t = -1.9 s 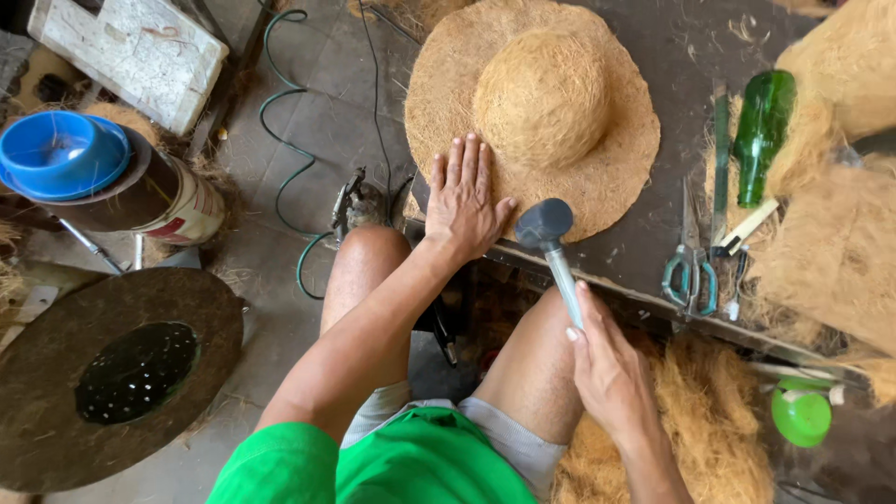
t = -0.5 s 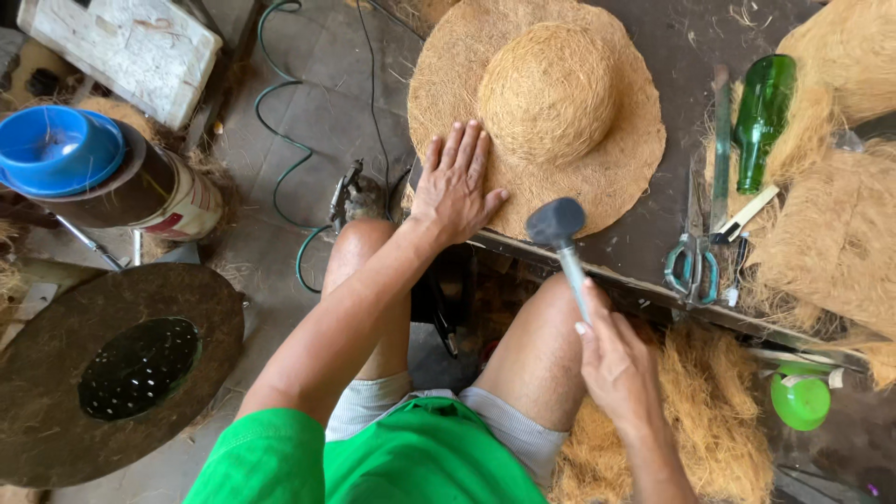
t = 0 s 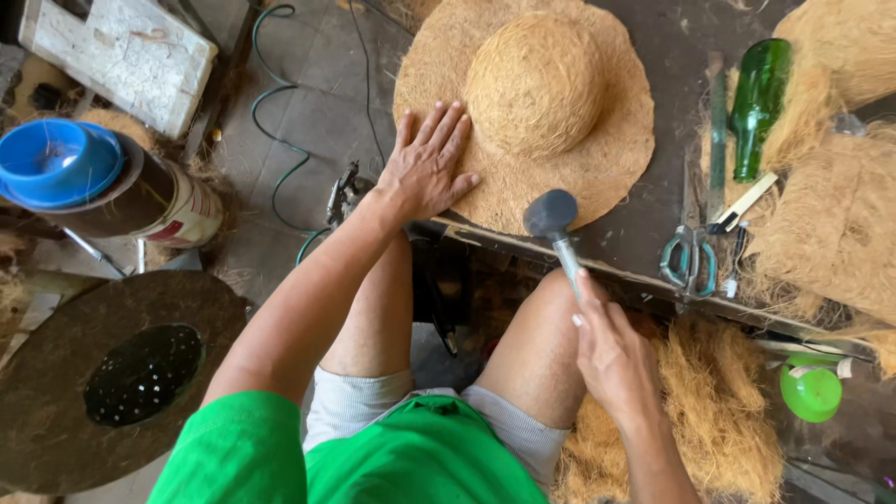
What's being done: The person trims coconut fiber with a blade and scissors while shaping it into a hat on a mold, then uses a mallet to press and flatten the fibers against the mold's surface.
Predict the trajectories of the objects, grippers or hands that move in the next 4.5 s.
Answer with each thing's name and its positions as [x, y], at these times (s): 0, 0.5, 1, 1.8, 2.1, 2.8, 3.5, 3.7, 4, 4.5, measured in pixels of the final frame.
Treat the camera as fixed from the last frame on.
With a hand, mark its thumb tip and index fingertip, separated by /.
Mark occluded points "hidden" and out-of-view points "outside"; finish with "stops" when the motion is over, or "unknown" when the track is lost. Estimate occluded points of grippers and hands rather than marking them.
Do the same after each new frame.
rubber mallet with gray and teal handle: [566, 253] [591, 243] [577, 264] [568, 237] [559, 207] [564, 252] [590, 242] [626, 235] [627, 238] [588, 262]
left hand: [482, 174]/[467, 115] [474, 174]/[470, 113] [476, 172]/[463, 106] [501, 205]/[468, 140] [500, 203]/[468, 140] [499, 204]/[471, 136] [498, 188]/[467, 138] [512, 208]/[471, 153] [508, 205]/[471, 149] [501, 203]/[470, 138]
right hand: [588, 319]/[598, 271] [597, 311]/[605, 261] [587, 332]/[597, 278] [576, 300]/[585, 246] [575, 270]/[575, 219] [577, 318]/[582, 264] [598, 315]/[617, 264] [618, 303]/[641, 260] [630, 307]/[649, 258] [590, 322]/[605, 275]

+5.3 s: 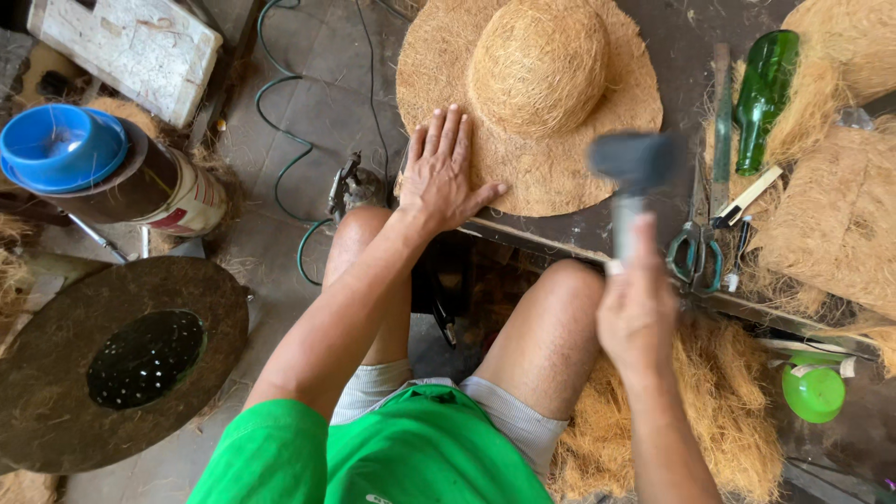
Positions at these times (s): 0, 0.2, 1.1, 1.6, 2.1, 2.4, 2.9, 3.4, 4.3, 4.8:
wide-brimmed coconut fiber hat: [533, 77] [538, 75] [529, 77] [532, 74] [532, 72] [532, 68] [532, 70] [538, 75] [516, 60] [516, 62]
rubber mallet with gray and teal handle: [629, 221] [593, 224] [575, 227] [554, 186] [545, 172] [534, 170] [569, 210] [581, 237] [571, 201] [541, 220]
left hand: [511, 187]/[467, 119] [508, 188]/[466, 116] [490, 179]/[482, 149] [511, 199]/[498, 160] [509, 196]/[486, 170] [507, 196]/[483, 167] [505, 198]/[486, 167] [504, 201]/[487, 170] [474, 162]/[458, 119] [482, 168]/[459, 120]
right hand: [626, 265]/[650, 217] [593, 273]/[599, 229] [593, 273]/[589, 224] [565, 231]/[562, 182] [561, 214]/[551, 165] [552, 213]/[541, 169] [577, 252]/[569, 209] [590, 278]/[587, 235] [579, 248]/[584, 199] [560, 262]/[550, 215]

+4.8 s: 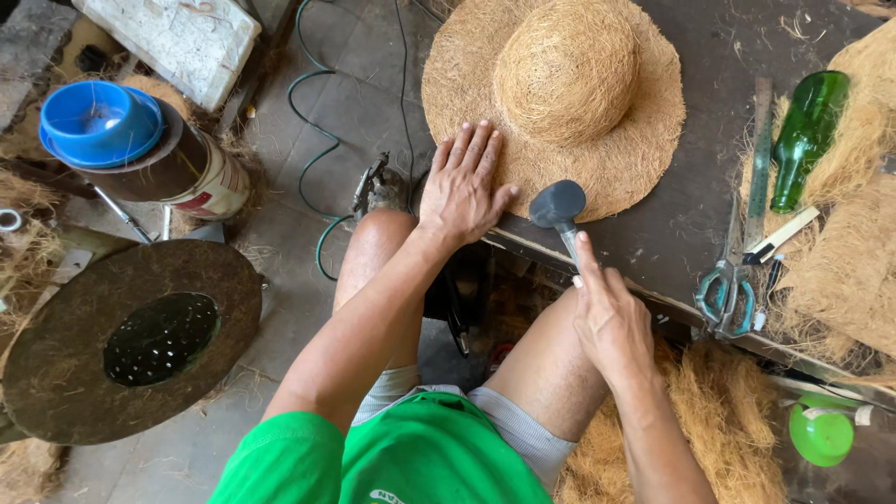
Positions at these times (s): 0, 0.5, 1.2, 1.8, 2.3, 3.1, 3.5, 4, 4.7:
wide-brimmed coconut fiber hat: [560, 83] [569, 92] [567, 93] [570, 91] [582, 98] [583, 106] [593, 102] [587, 97] [589, 95]
rubber mallet with gray and teal handle: [571, 242] [670, 216] [606, 252] [648, 245] [629, 273] [638, 252] [637, 270] [737, 256] [616, 254]
left hand: [516, 185]/[496, 134] [516, 198]/[501, 134] [512, 199]/[501, 134] [512, 196]/[500, 132] [516, 179]/[504, 143] [552, 207]/[512, 143] [544, 203]/[512, 132] [535, 201]/[525, 151] [558, 217]/[538, 165]
right hand: [587, 285]/[582, 238] [649, 257]/[669, 204] [618, 293]/[620, 247] [648, 288]/[662, 240] [618, 311]/[620, 259] [633, 294]/[638, 248] [629, 312]/[630, 265] [699, 292]/[731, 241] [597, 302]/[613, 236]

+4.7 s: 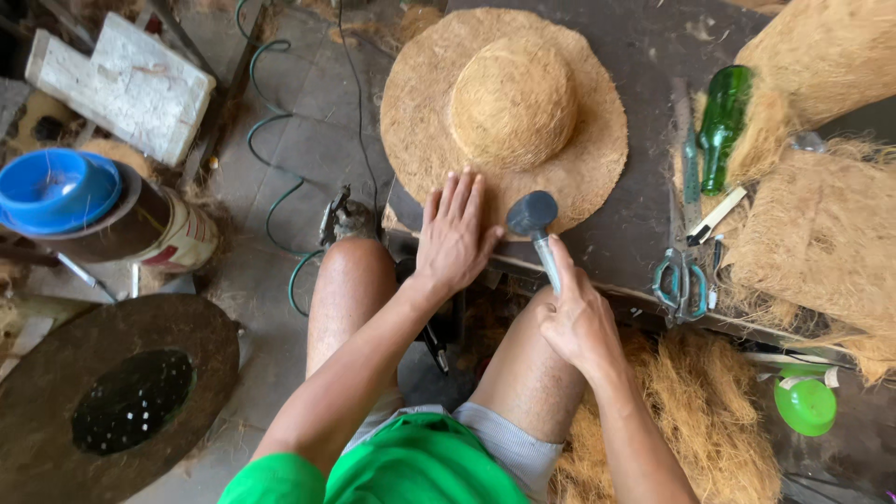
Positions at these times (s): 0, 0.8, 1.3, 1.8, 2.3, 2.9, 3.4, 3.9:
rubber mallet with gray and teal handle: [546, 253] [566, 230] stops
left hand: [504, 227]/[480, 181] [544, 322]/[529, 271] [533, 293]/[514, 335] [546, 323]/[542, 322] [548, 332]/[549, 310] [538, 331]/[508, 331] [546, 301]/[555, 327] [550, 327]/[567, 255]
right hand: [552, 303]/[557, 238] [548, 264]/[572, 193] [514, 287]/[536, 210] [502, 314]/[500, 255] [474, 317]/[501, 249] [466, 355]/[468, 332] [478, 371]/[480, 386] [500, 284]/[501, 235]

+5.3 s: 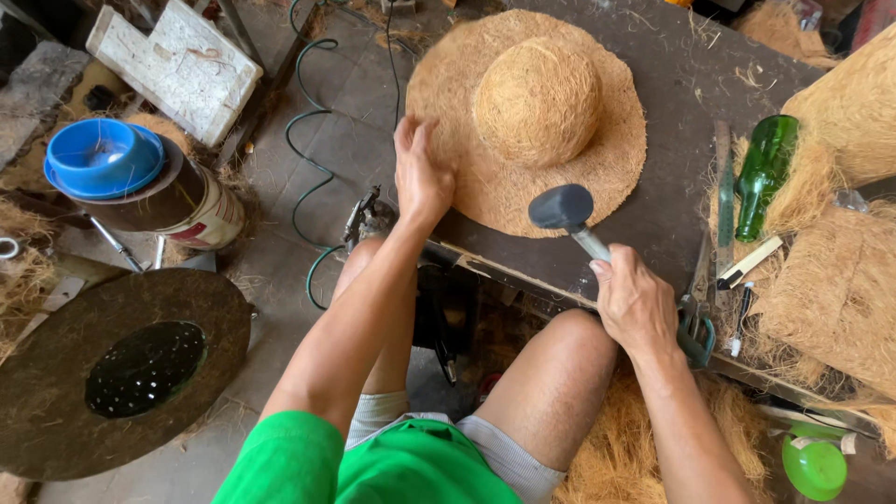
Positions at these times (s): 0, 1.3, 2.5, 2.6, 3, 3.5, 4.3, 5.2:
wide-brimmed coconut fiber hat: [532, 112] [514, 114] [522, 120] [522, 119] [504, 127] [502, 128] [490, 135] [485, 135]
rubber mallet with gray and teal handle: [594, 246] [525, 260] [587, 265] [583, 266] [590, 285] [597, 257] [548, 287] [517, 293]
left hand: [455, 172]/[436, 128] [455, 178]/[445, 159] [471, 189]/[436, 146] [475, 202]/[453, 155] [525, 267]/[517, 217] [521, 291]/[524, 223] [486, 261]/[487, 232] [476, 241]/[488, 218]
right hand: [590, 270]/[604, 261] [524, 308]/[537, 253] [578, 301]/[593, 247] [575, 300]/[589, 247] [585, 319]/[604, 266] [583, 299]/[602, 248] [549, 330]/[557, 275] [529, 335]/[530, 284]

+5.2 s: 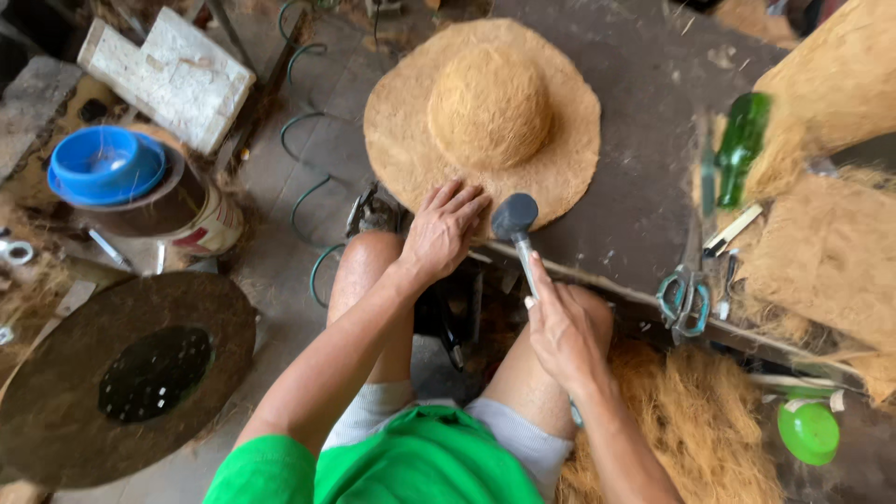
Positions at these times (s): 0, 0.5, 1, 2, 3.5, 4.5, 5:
wide-brimmed coconut fiber hat: [486, 116] [486, 119] [495, 114] [510, 127] [514, 128] stops
rubber mallet with gray and teal handle: [526, 258] [584, 246] [600, 250] [579, 265] [632, 212] [641, 195] [642, 198]
left hand: [481, 219]/[492, 197] [480, 218]/[491, 195] [556, 259]/[550, 209] [529, 256]/[538, 211] [531, 237]/[535, 217] [531, 234]/[535, 213] [530, 234]/[540, 211]
right hand: [538, 301]/[537, 253] [588, 282]/[597, 232] [593, 282]/[611, 239] [584, 305]/[586, 256] [621, 233]/[649, 194] [583, 185]/[578, 185] [630, 211]/[655, 187]

